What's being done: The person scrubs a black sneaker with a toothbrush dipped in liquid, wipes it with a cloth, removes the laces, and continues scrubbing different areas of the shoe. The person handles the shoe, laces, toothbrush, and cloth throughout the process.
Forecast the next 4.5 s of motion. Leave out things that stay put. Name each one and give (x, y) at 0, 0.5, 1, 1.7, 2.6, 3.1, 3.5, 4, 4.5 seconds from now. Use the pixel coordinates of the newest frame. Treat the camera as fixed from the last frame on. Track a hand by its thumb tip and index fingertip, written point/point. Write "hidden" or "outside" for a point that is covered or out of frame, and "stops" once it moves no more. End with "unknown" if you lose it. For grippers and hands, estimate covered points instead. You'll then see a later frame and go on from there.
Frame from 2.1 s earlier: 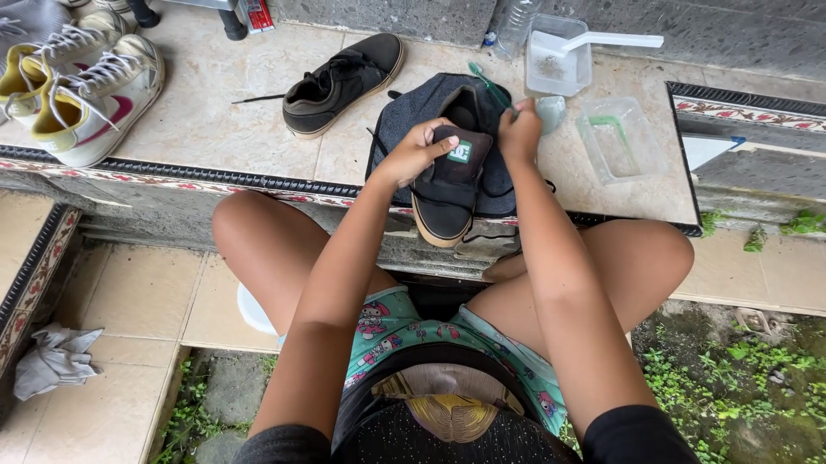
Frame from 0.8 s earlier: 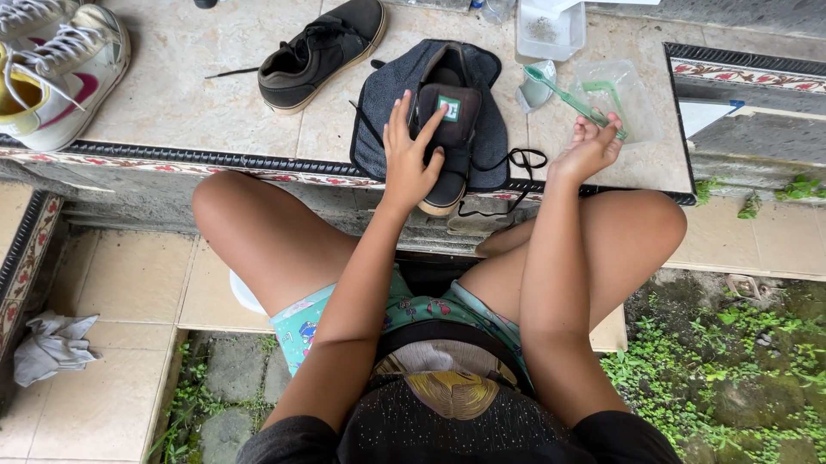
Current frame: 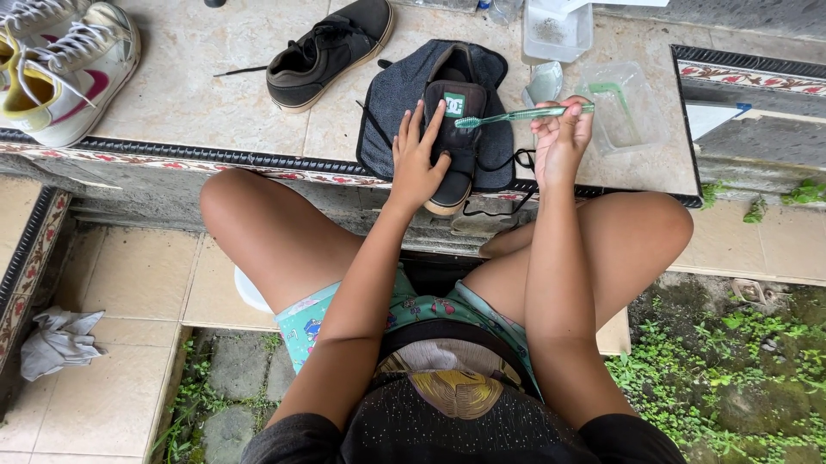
green toothbrush: (523, 115) (521, 114) (529, 116) (520, 114) (519, 117) (500, 125) (520, 117) (504, 106) (506, 92)
left hand: (445, 156)/(444, 103) (445, 156)/(444, 105) (455, 99)/(455, 103) (453, 99)/(455, 91) (452, 98)/(461, 87) (454, 96)/(457, 101) stops
right hand: (578, 106)/(565, 105) (573, 105)/(562, 103) (562, 105)/(567, 105) (563, 105)/(564, 105) (564, 106)/(562, 105) (546, 102)/(546, 102) (565, 97)/(569, 92) (540, 68)/(541, 63) (517, 58)/(515, 60)

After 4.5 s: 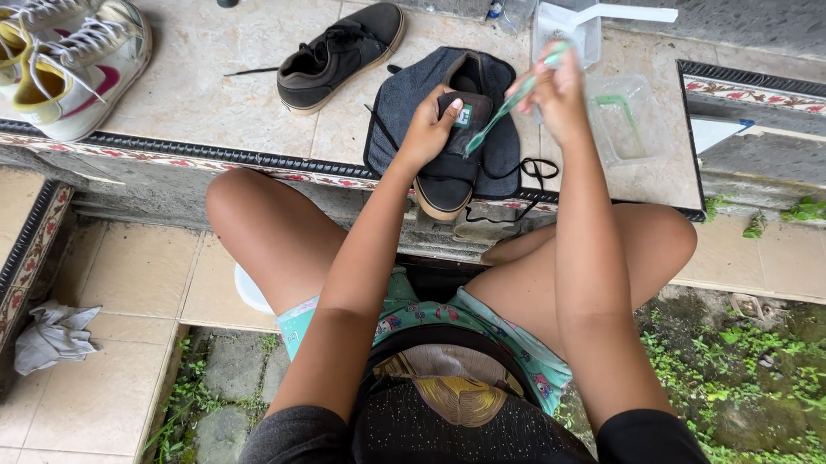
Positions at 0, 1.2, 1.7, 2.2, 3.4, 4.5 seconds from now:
black sneaker with green logo: (454, 138) (448, 136) (447, 136) (460, 92) (476, 50) (446, 48)
green toothbrush: (514, 99) (565, 55) (595, 54) (602, 30) (536, 68) (582, 10)
left hand: (461, 98)/(461, 105) (457, 102)/(468, 101) (456, 102)/(461, 95) (462, 51)/(462, 52) (474, 33)/(482, 26) (434, 24)/(438, 37)
right hand: (526, 66)/(524, 68) (595, 48)/(604, 39) (607, 47)/(616, 49) (619, 17)/(626, 16) (572, 33)/(578, 38) (585, 22)/(591, 26)

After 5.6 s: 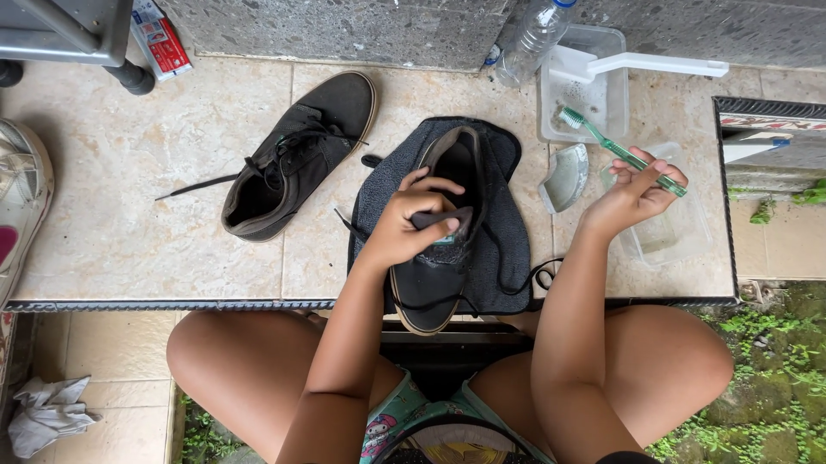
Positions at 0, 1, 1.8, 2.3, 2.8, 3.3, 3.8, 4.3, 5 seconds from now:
green toothbrush: (622, 152) (523, 192) (519, 201) (603, 148) (608, 144) (622, 141) (540, 199) (509, 206) (507, 203)
left hand: (459, 225)/(440, 232) (439, 202)/(429, 221) (455, 209)/(440, 227) (454, 210)/(436, 227) (432, 215)/(435, 217) (439, 203)/(441, 199) (406, 207)/(430, 195) (409, 208)/(431, 196) (413, 205)/(439, 190)
right hand: (664, 162)/(657, 167) (567, 174)/(571, 168) (571, 172)/(573, 168) (641, 172)/(643, 163) (631, 144)/(641, 157) (652, 148)/(655, 158) (605, 178)/(610, 178) (559, 189)/(572, 185) (555, 195)/(565, 188)

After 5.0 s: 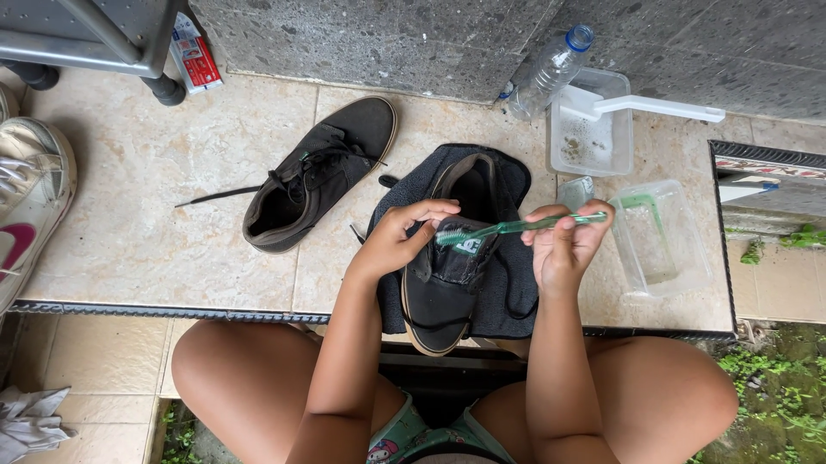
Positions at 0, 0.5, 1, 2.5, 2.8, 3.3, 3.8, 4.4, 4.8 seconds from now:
green toothbrush: (521, 227) (522, 233) (508, 243) (622, 188) (576, 215) (562, 228) (532, 221) (538, 228) (541, 239)
left hand: (432, 224)/(459, 210) (434, 224)/(459, 209) (437, 223)/(462, 210) (440, 223)/(462, 209) (448, 224)/(460, 208) (446, 223)/(458, 205) (446, 221)/(458, 204) (435, 207)/(419, 179) (439, 209)/(427, 184)
right hand: (568, 221)/(577, 215) (565, 222)/(577, 217) (534, 232)/(546, 225) (648, 206)/(650, 222) (626, 210)/(633, 214) (603, 218)/(622, 219) (565, 216)/(583, 215) (561, 218)/(579, 216) (563, 224)/(578, 222)

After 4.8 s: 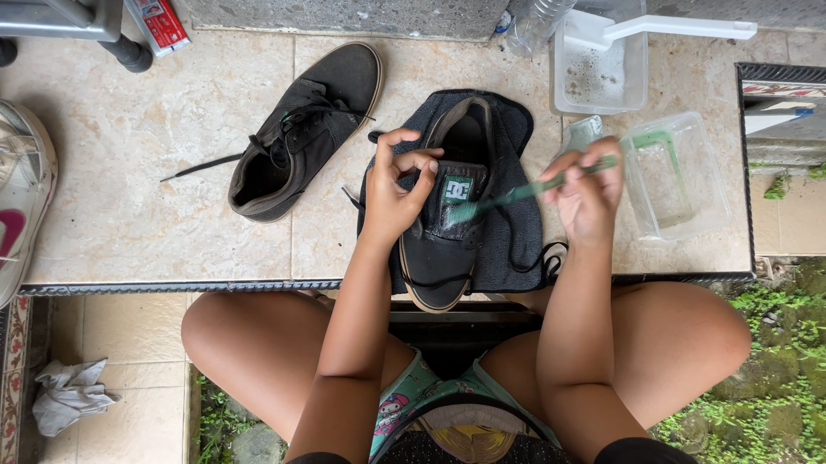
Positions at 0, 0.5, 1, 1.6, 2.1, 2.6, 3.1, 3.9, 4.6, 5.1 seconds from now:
black sneaker with green logo: (447, 206) (449, 207) (432, 205) (468, 206) (469, 204) (470, 200) (413, 207) (412, 195) (443, 187) (444, 183)
green toothbrush: (532, 188) (547, 128) (518, 156) (553, 158) stops
gray and yellow cloth: (452, 195) (452, 195) (452, 195) (452, 195) (452, 195) (493, 183) (504, 190) (485, 196) (513, 175) (490, 169)
left hand: (432, 163)/(416, 137) (453, 180)/(453, 193) (421, 167)/(432, 179) (456, 188)/(468, 187) (476, 239)/(456, 237) (436, 178)/(436, 191) (358, 180)/(355, 185) (369, 174)/(365, 183) (431, 174)/(441, 164) (444, 164)/(460, 137)
right hand: (568, 170)/(585, 166) (567, 146)/(576, 163) (526, 174)/(524, 169) (523, 222)/(528, 215) (523, 219)/(544, 201) (518, 195)/(523, 199) (557, 157)/(572, 166) (497, 218)/(490, 206) (516, 171)/(526, 160) (487, 175)/(484, 166)

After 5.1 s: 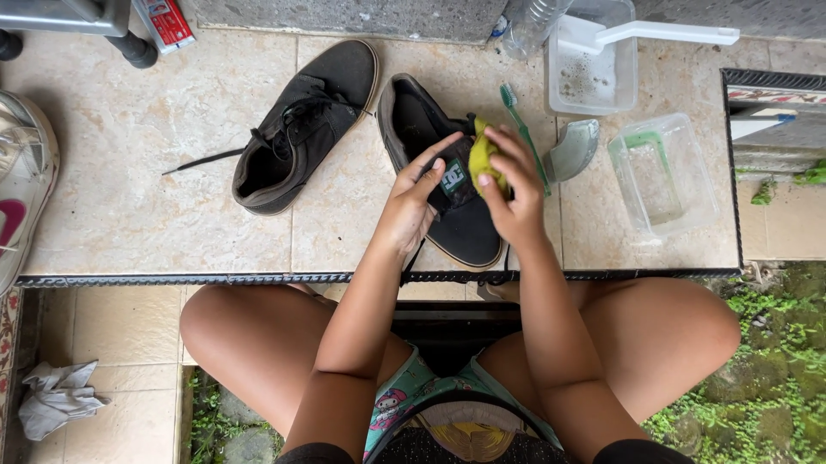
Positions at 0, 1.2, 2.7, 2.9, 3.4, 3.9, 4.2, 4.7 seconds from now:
black sneaker with green logo: (441, 175) (459, 178) (459, 178) (459, 178) (459, 178) (458, 181) (461, 181) (436, 183)
gray and yellow cloth: (487, 161) (519, 155) (519, 155) (519, 155) (519, 155) (519, 155) (519, 155) (514, 164)
black shoelace: (501, 264) (569, 202) (448, 203) (423, 195) (557, 50) (499, 44) (465, 87) (462, 84)
left hand: (442, 158)/(457, 133) (522, 247)/(525, 195) (431, 222)/(429, 154) (433, 227)/(444, 149) (388, 163)/(399, 144) (489, 284)/(478, 199) (496, 245)/(500, 232) (403, 156)/(398, 180)
right hand: (483, 169)/(480, 161) (585, 209)/(571, 208) (480, 234)/(483, 237) (427, 259)/(418, 264) (625, 43)/(626, 24) outside (471, 58)/(474, 52) (506, 207)/(497, 176)

